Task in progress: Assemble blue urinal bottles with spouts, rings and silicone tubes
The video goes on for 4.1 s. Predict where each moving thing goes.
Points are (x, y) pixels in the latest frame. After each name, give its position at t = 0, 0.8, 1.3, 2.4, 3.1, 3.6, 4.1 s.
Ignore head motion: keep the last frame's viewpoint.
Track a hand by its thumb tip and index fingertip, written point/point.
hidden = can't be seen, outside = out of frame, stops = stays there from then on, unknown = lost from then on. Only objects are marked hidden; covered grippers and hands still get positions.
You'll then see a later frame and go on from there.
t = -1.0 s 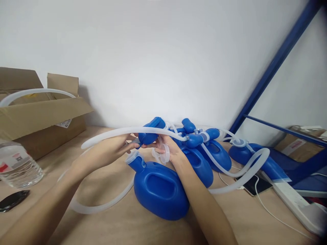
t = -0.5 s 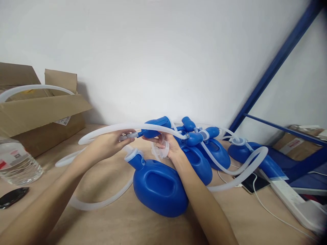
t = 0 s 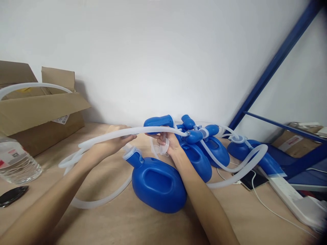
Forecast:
blue spout with handle: (159, 125) (157, 127) (155, 129) (155, 131) (157, 130) (156, 132) (159, 130)
translucent ring with lid: (160, 144) (164, 138) (167, 135) (170, 128) (172, 127) (170, 128) (174, 127)
white corrugated tube: (92, 204) (96, 200) (98, 195) (98, 194) (98, 193) (99, 193) (101, 190)
left hand: (135, 134)/(132, 137) (140, 136)/(143, 131) (134, 132)/(136, 128) (138, 129)/(140, 123) (136, 131)/(137, 129) (138, 132)/(136, 138) (142, 127)/(141, 129)

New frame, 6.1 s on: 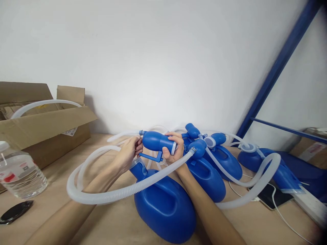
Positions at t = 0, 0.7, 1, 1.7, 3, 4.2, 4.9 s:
blue spout with handle: (158, 142) (157, 140) (154, 136) (160, 155) (151, 143) stops
translucent ring with lid: (174, 146) (174, 136) (169, 133) (176, 152) (163, 135) (168, 138) (167, 135)
white corrugated tube: (96, 152) (100, 203) (103, 204) (98, 156) stops
left hand: (141, 139)/(137, 144) (141, 140)/(146, 133) (147, 147)/(145, 134) (157, 165)/(147, 152) (145, 152)/(147, 137) (151, 142)/(146, 141) (151, 139)/(144, 149)
right hand: (163, 147)/(167, 138) (166, 134)/(165, 130) (174, 127)/(166, 129) (177, 126)/(167, 122) (168, 127)/(155, 129) (161, 131)/(158, 125) (164, 128)/(170, 115)

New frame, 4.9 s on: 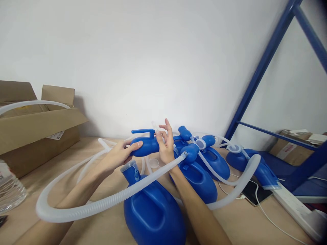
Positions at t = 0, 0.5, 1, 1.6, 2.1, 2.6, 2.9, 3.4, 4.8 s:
translucent ring with lid: (160, 138) (162, 138) (161, 139) hidden hidden (162, 141) (161, 141) (160, 142) (159, 152)
left hand: (144, 142)/(137, 152) (145, 142)/(142, 151) (146, 146)/(142, 146) (145, 145)/(140, 144) (147, 146)/(142, 146) (144, 144)/(136, 141) (142, 143)/(134, 141) (143, 144)/(135, 142) (140, 151)/(134, 150)
right hand: (157, 132)/(163, 119) (165, 136)/(154, 136) (160, 129)/(152, 141) (155, 135)/(152, 131) (162, 129)/(157, 129) (157, 132)/(151, 126) (155, 135)/(149, 132) (155, 136)/(149, 133) (152, 146)/(156, 142)

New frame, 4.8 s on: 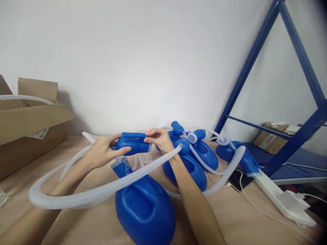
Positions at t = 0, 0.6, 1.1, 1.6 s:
blue spout with handle: (133, 145) (133, 145) (133, 141) (141, 144)
translucent ring with lid: (150, 146) (151, 147) (150, 142) (155, 136)
left hand: (130, 146)/(125, 146) (130, 145)/(126, 144) (132, 141)/(124, 142) (131, 152)/(135, 137)
right hand: (142, 141)/(148, 137) (145, 136)/(146, 136) (145, 129)/(144, 132) (158, 137)/(145, 137)

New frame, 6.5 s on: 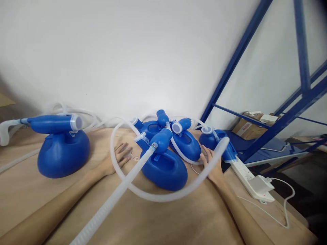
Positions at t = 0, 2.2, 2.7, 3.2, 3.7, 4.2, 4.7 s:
blue spout with handle: (161, 140) (142, 150) (156, 141) (152, 142) (150, 143) (153, 139) (182, 129)
blue urinal bottle: (163, 169) (144, 189) (155, 175) (152, 176) (151, 178) (153, 173) (151, 169)
white corrugated tube: (163, 198) (142, 195) (140, 174) (146, 191) (155, 198) (152, 193) (150, 200)
right hand: (201, 155)/(201, 147) (151, 142)/(146, 141) (159, 129)/(157, 133) (156, 127)/(152, 126) (143, 140)/(149, 128) (156, 128)/(159, 127) (186, 114)/(172, 111)

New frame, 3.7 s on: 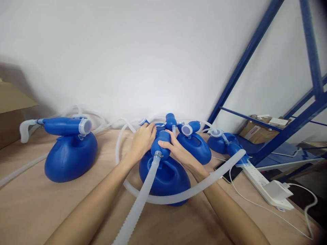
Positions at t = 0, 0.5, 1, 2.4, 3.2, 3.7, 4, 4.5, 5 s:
blue spout with handle: (161, 144) (163, 141) (195, 131) (170, 134) (172, 140) (168, 136) (158, 128) (139, 125) (148, 128)
blue urinal bottle: (165, 178) (166, 173) (163, 170) (164, 181) stops
white corrugated tube: (169, 199) (164, 194) (169, 199) (175, 216) (173, 210) (171, 200) (168, 200) (166, 200) (167, 211)
translucent ring with lid: hidden hidden hidden (163, 116) (155, 124) (161, 120) (150, 108) (131, 102) (149, 108)
left hand: (155, 127)/(156, 130) (153, 137)/(153, 137) (150, 131)/(149, 132) (164, 124)/(169, 110) (159, 119)/(164, 129) (168, 120)/(169, 112) (149, 104)/(159, 100) (130, 89)/(137, 100) (154, 110)/(146, 103)
right hand: (158, 141)/(160, 129) (167, 129)/(169, 129) (200, 116)/(185, 113) (164, 147)/(182, 115) (164, 155)/(178, 123) (167, 148)/(190, 111) (174, 142)/(164, 126) (152, 154)/(144, 164) (143, 154)/(129, 160)

